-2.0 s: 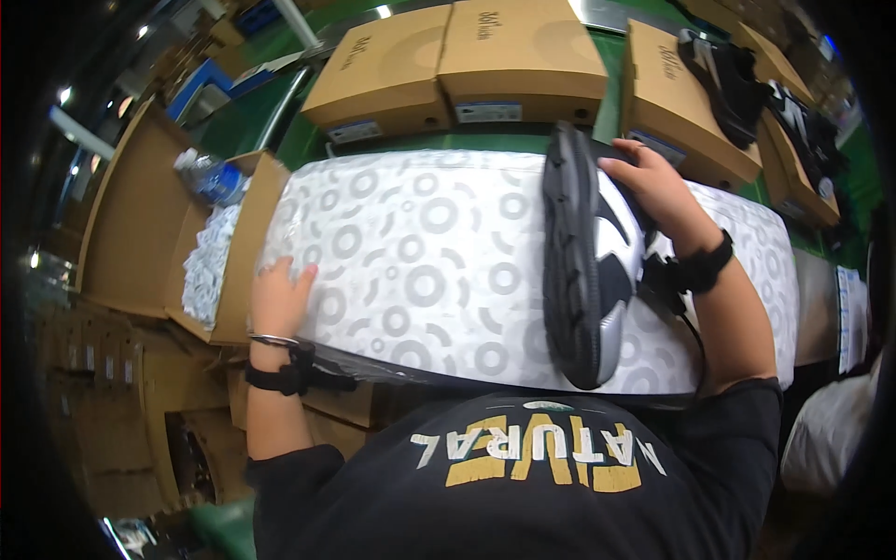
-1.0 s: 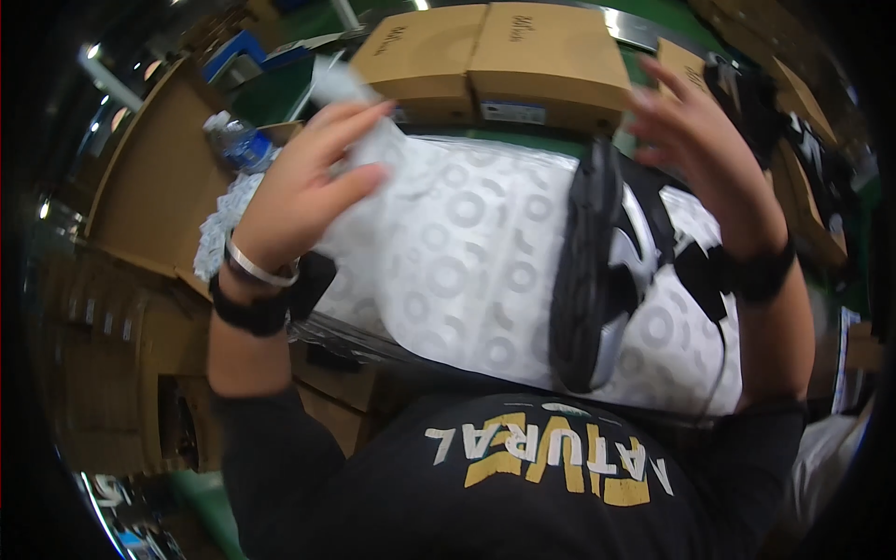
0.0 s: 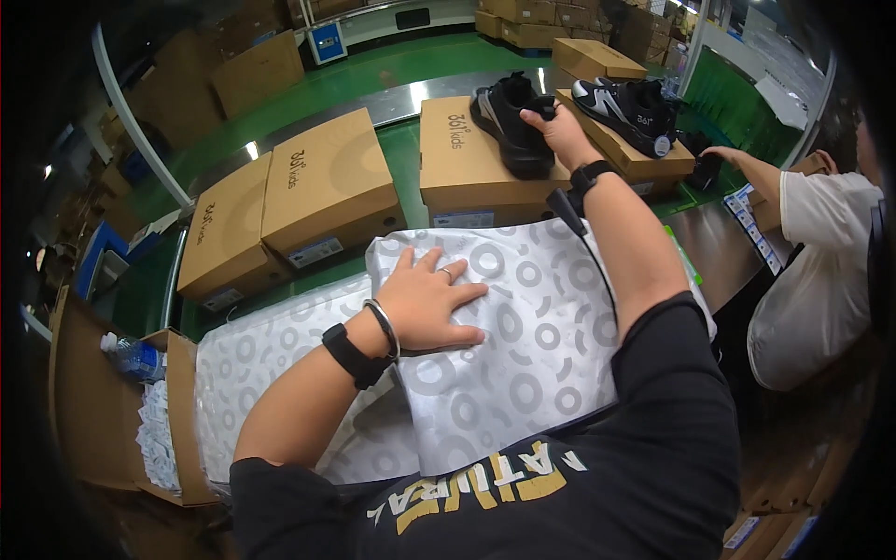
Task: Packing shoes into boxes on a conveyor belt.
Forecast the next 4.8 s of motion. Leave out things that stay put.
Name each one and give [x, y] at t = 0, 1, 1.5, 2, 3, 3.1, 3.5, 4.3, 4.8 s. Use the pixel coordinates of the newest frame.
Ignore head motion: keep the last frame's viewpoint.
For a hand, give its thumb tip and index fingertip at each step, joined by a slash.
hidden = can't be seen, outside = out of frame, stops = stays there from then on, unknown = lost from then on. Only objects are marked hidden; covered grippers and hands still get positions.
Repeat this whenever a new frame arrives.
brown 361 kids shoebox: [483, 161] [483, 161] [483, 161] [468, 148] [565, 86] [565, 86] [565, 86] [494, 164] [505, 158]
black and silver sneaker: [514, 123] [561, 328] hidden hidden hidden hidden hidden hidden hidden
white patterned tissue sheet: [504, 336] [453, 360] [511, 306] [505, 338] [501, 271] [501, 243] [443, 160] [457, 154] [457, 154]
left hand: [471, 336]/[475, 284] [471, 333]/[473, 270] [470, 208]/[459, 189] [391, 181]/[406, 197] [440, 319]/[394, 235] [432, 265]/[401, 196] [413, 174]/[404, 145] [158, 425]/[153, 426] [165, 433]/[165, 435]
right hand: [519, 110]/[531, 99] [682, 308]/[681, 303] [562, 444]/[554, 431] [519, 196]/[533, 152] [610, 304]/[574, 235] [602, 264]/[564, 213] [480, 189]/[483, 157] [492, 251]/[475, 206] [502, 250]/[483, 209]

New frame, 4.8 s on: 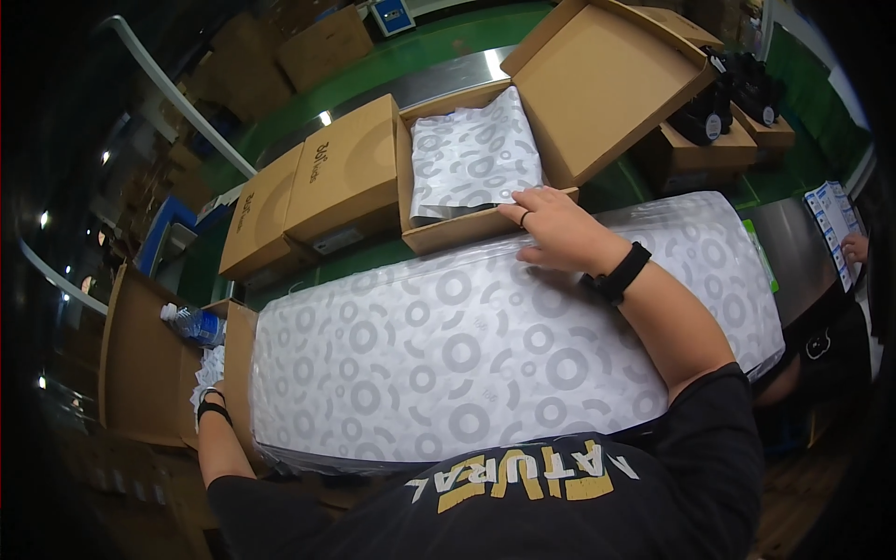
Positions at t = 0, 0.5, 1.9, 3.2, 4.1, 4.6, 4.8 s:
brown 361 kids shoebox: [483, 175] [487, 168] [480, 158] [435, 133] stops
brown 361 kids shoebox: [697, 154] [697, 154] [671, 134] hidden [613, 128] stops
black and silver sneaker: [700, 112] [700, 112] [700, 112] [647, 185] [543, 322] [529, 332] [539, 334]
white patterned tissue sheet: [462, 350] [462, 350] [462, 350] [462, 350] [462, 350] [389, 377] [374, 393]
left hand: [222, 380]/[222, 381] [179, 332]/[180, 332] [422, 166]/[399, 144] [518, 269]/[485, 190] [325, 406]/[300, 400] [324, 405]/[291, 395] [300, 393]/[287, 365]
right hand: [525, 251]/[508, 207] [526, 245]/[512, 212] [676, 142]/[712, 170] [767, 149]/outside [557, 226]/[555, 208] [549, 253]/[539, 221] [581, 227]/[579, 170]

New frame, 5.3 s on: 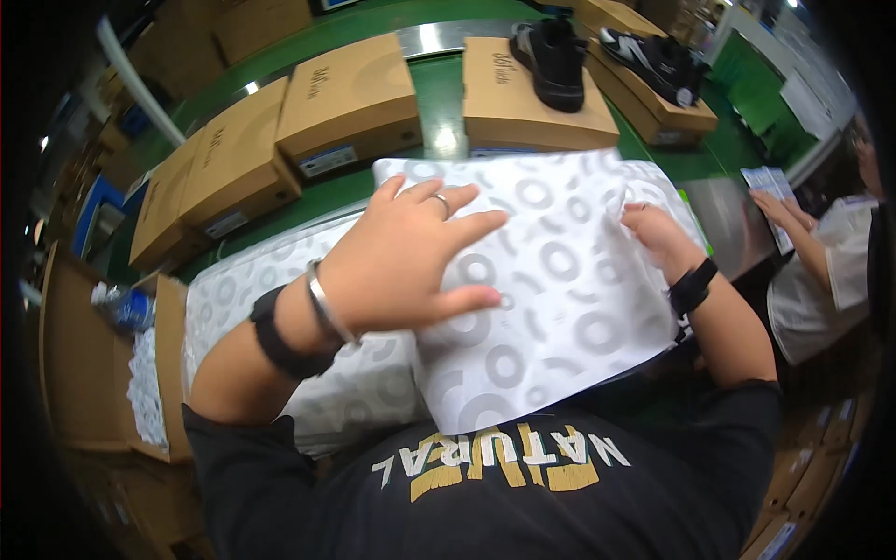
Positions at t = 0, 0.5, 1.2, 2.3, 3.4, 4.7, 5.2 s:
brown 361 kids shoebox: [532, 101] [532, 101] [532, 101] [532, 101] [532, 101] [532, 101] [468, 116]
black and silver sneaker: [550, 60] [531, 70] [564, 278] hidden hidden hidden hidden
white patterned tissue sheet: [532, 287] [506, 290] [443, 318] [518, 264] [553, 264] [456, 96] [460, 104]
left hand: [480, 304]/[494, 218] [483, 288]/[490, 238] [480, 273]/[486, 218] [419, 194]/[394, 133] [474, 257]/[413, 223] [417, 102]/[411, 99] [147, 385]/[138, 380]
right hand: [623, 216]/[614, 210] [530, 62]/[539, 51] [667, 278]/[668, 260] [600, 110]/[600, 88] [650, 250]/[628, 236] [497, 129]/[498, 107] [524, 144]/[517, 143]

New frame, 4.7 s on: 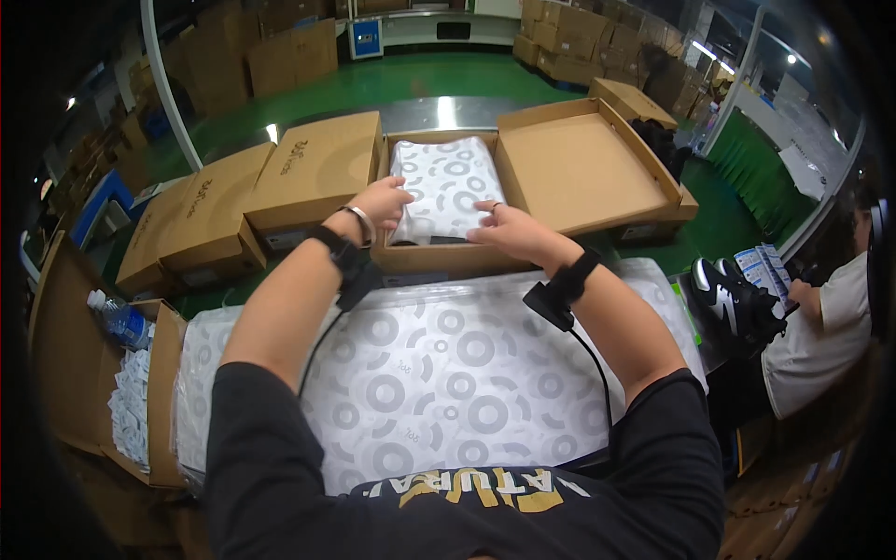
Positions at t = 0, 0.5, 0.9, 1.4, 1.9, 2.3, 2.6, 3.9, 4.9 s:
brown 361 kids shoebox: [455, 203] [453, 210] [453, 212] [458, 212] [441, 207] [449, 210] [433, 209] [393, 198] [393, 198]
brown 361 kids shoebox: [661, 221] [661, 221] [661, 221] [661, 221] [661, 221] [624, 192] [592, 203] hidden [547, 193]
black and silver sneaker: [661, 144] [661, 144] [661, 144] [661, 144] [661, 144] [661, 144] [589, 158] [645, 375] [470, 378]
black and silver sneaker: hidden hidden hidden hidden [659, 149] [659, 149] [616, 143] hidden [560, 164]
white patterned tissue sheet: [455, 385] [455, 385] [455, 385] [455, 385] [455, 385] [455, 385] [455, 385] [455, 385] [337, 396]
left hand: [406, 194]/[404, 186] [142, 384]/[134, 377] [154, 380]/[149, 375] [312, 209]/[309, 182] [358, 193]/[359, 191] [397, 265]/[383, 219] [374, 214]/[358, 190] [503, 330]/[464, 249] [254, 422]/[223, 407]
right hand: [469, 234]/[479, 207] [501, 243]/[496, 239] [498, 275]/[496, 244] [514, 284]/[531, 275] [497, 272]/[491, 224] [628, 189]/[658, 220] [580, 209]/[618, 223] [782, 298]/[697, 124] [496, 294]/[495, 278]

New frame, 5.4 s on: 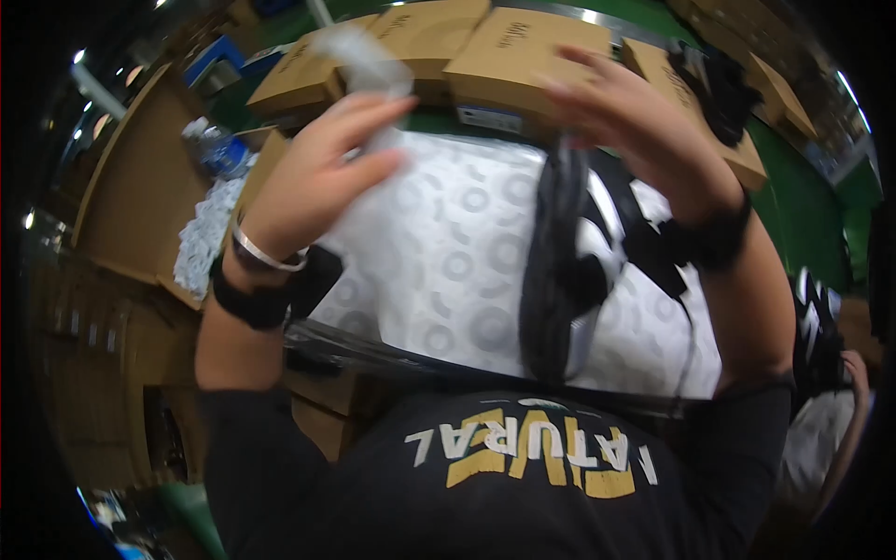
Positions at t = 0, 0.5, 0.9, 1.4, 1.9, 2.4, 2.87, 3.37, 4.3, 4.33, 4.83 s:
brown 361 kids shoebox: [686, 112] [686, 112] [686, 112] [686, 112] [686, 112] [686, 112] [686, 112] [692, 99] [681, 129] stops
black and silver sneaker: [714, 88] [714, 88] [718, 82] [788, 276] [742, 298] [743, 312] [743, 312] hidden hidden hidden hidden
white patterned tissue sheet: [434, 231] [609, 292] [610, 286] [583, 338] [571, 299] [551, 291] [589, 280] [656, 294] [659, 292] [662, 291] [689, 94]
left hand: [394, 154]/[407, 104] [616, 262]/[634, 216] [621, 276]/[639, 237] [648, 273]/[674, 236] [639, 271]/[656, 211] [643, 266]/[665, 222] [664, 260]/[685, 200] [639, 171]/[655, 123] [631, 288]/[588, 215] [632, 296]/[591, 218] [655, 45]/[654, 58]
right hand: [548, 82]/[539, 87] [758, 217]/[771, 201] [721, 71]/[727, 70] [867, 322]/[851, 299] [670, 398]/[680, 379] [768, 364]/[767, 368] [795, 327]/[800, 325] [746, 148]/[763, 117] [730, 383]/[723, 321] [727, 389]/[717, 325] [750, 128]/[732, 126]

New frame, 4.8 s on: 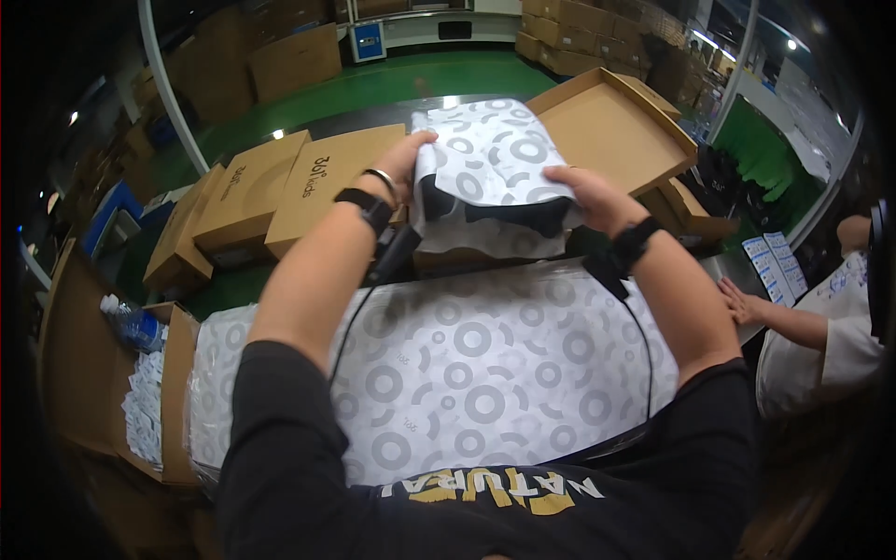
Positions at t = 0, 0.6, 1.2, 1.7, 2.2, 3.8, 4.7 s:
brown 361 kids shoebox: [182, 235] [175, 240] [160, 243] [174, 242] stops
brown 361 kids shoebox: [511, 224] [511, 224] [511, 224] [511, 224] [511, 224] [451, 171] [421, 184]
brown 361 kids shoebox: [689, 213] [689, 213] [689, 213] [689, 213] [689, 213] [572, 185] [568, 184]
black and silver sneaker: [697, 192] [697, 192] [697, 192] [697, 192] [697, 192] [603, 153] [468, 349]
black and silver sneaker: hidden hidden hidden hidden hidden [632, 146] [602, 150]
left hand: [439, 141]/[449, 150] [220, 231]/[202, 221] [206, 256]/[195, 247] [181, 369]/[178, 365] [127, 245]/[131, 239] [439, 213]/[424, 172] [411, 332]/[417, 315]
right hand: [546, 175]/[535, 179] [533, 347]/[523, 268] [530, 350]/[515, 263] [525, 345]/[516, 265] [510, 313]/[511, 262] [576, 210]/[583, 196] [506, 209]/[498, 201]

